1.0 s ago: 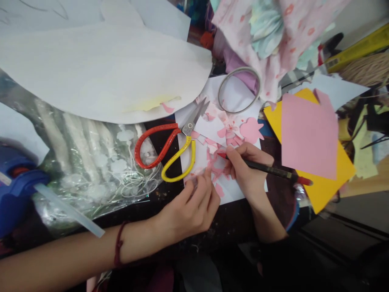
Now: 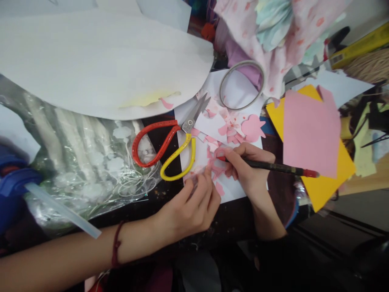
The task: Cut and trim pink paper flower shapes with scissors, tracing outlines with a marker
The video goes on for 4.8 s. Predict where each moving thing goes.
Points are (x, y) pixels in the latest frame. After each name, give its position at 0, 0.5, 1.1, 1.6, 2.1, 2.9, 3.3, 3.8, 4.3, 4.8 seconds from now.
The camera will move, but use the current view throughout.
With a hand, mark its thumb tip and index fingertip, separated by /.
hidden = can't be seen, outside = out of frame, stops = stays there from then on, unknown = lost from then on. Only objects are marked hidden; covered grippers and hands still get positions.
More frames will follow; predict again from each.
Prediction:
black and red marker: (267, 165) (267, 166) (268, 167) (277, 172) (313, 177) (328, 183) (329, 184) (329, 184) (300, 174) (282, 173)
right hand: (224, 148)/(230, 165) (225, 148)/(230, 165) (223, 149)/(229, 167) (236, 147)/(239, 164) (282, 139)/(282, 160) (304, 144)/(300, 163) (303, 145)/(299, 163) (301, 143)/(299, 161) (260, 142)/(247, 148) (255, 154)/(246, 148)

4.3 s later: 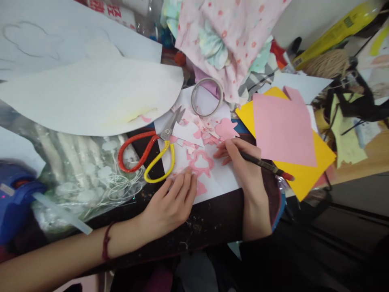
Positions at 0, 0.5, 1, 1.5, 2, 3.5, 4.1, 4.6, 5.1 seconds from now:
scissors with red and yellow handles: (165, 136) (165, 136) (165, 136) (165, 136) (161, 149) hidden outside outside hidden
black and red marker: (261, 163) (248, 166) (248, 166) (224, 173) stops
pink paper flower outline with hollow center: (201, 163) (201, 163) (202, 162) (218, 149) (221, 147) hidden hidden hidden hidden
left hand: (189, 194)/(197, 177) (192, 190)/(197, 178) (199, 164)/(195, 151) (209, 168)/(201, 154) (176, 155)/(166, 144) unknown
right hand: (226, 140)/(218, 147) (222, 150)/(217, 147) (237, 152)/(234, 143) (237, 159)/(223, 151) (228, 160)/(210, 147) unknown

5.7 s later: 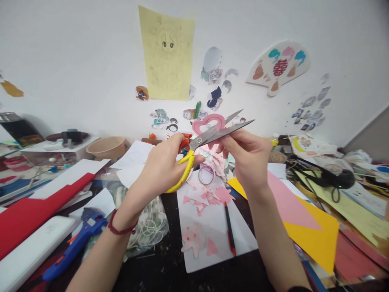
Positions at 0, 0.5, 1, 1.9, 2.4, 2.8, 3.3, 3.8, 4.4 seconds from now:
pink paper flower outline with hollow center: (209, 127) (209, 126) (214, 124) (216, 125) (217, 127) (218, 127) (220, 124) stops
left hand: (196, 157)/(185, 153) (196, 156)/(185, 151) (198, 155)/(187, 151) (203, 158)/(189, 146) (202, 161)/(186, 153) (204, 161)/(186, 156) stops
right hand: (220, 135)/(219, 141) (221, 134)/(218, 141) (218, 138)/(218, 139) (223, 138)/(223, 138) (224, 139)/(224, 140) (226, 139)/(225, 139) (226, 136)/(224, 140) (229, 137)/(228, 140) (228, 137)/(228, 139)

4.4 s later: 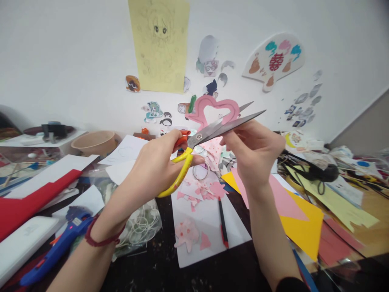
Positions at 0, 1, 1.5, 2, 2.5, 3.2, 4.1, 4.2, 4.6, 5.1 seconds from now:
left hand: (199, 155)/(179, 152) (201, 156)/(180, 153) (201, 156)/(183, 154) (200, 157)/(180, 155) (202, 156)/(179, 157) (201, 154)/(178, 156) (197, 155)/(183, 145) (196, 155)/(183, 144) (198, 157)/(182, 149) (197, 158)/(182, 148)
right hand: (224, 129)/(224, 131) (231, 125)/(230, 128) (231, 125)/(232, 127) (231, 126)/(232, 126) (232, 126)/(233, 127) (231, 126)/(231, 126) (223, 130)/(224, 130) (223, 130)/(223, 130) (224, 130)/(225, 131) (226, 132)/(225, 131)

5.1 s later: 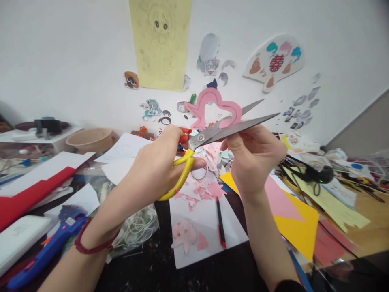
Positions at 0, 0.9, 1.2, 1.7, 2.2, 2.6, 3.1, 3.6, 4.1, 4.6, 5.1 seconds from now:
pink paper flower outline with hollow center: (215, 111) (217, 111) (218, 110) (216, 111) (219, 110) (221, 108) (225, 107) (217, 111) (217, 111) (222, 106) (226, 104)
right hand: (227, 132)/(226, 130) (228, 130)/(228, 129) (229, 131)/(229, 130) (232, 131)/(233, 127) (233, 130)/(232, 132) (234, 129)/(232, 135) (234, 130)/(233, 137) (235, 129)/(236, 127) (233, 129)/(234, 129) (239, 128)/(235, 124) (239, 127)/(239, 126)

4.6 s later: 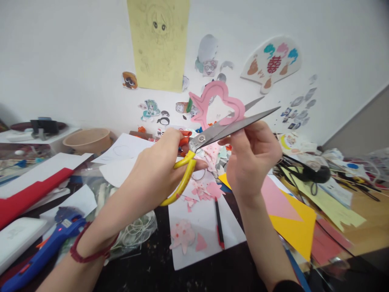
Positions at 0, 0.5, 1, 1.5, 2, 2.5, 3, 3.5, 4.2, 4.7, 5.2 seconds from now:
pink paper flower outline with hollow center: (219, 107) (223, 105) (227, 104) (226, 103) (222, 107) (224, 106) (226, 104) (230, 103) (220, 107) (225, 106) (230, 103)
left hand: (195, 161)/(179, 152) (197, 160)/(178, 155) (199, 160)/(179, 156) (198, 160)/(180, 155) (193, 159)/(179, 153) (195, 161)/(179, 155) (195, 162)/(180, 157) (194, 163)/(179, 159) (192, 160)/(179, 155) (193, 163)/(178, 159) (201, 163)/(185, 160)
right hand: (236, 129)/(232, 125) (235, 128)/(235, 127) (236, 129)/(238, 127) (236, 130)/(235, 129) (236, 128)/(236, 127) (234, 130)/(235, 126) (238, 129)/(238, 128) (236, 129)/(239, 130) (236, 128)/(237, 127) (241, 128)/(239, 128) (241, 129)/(239, 125)

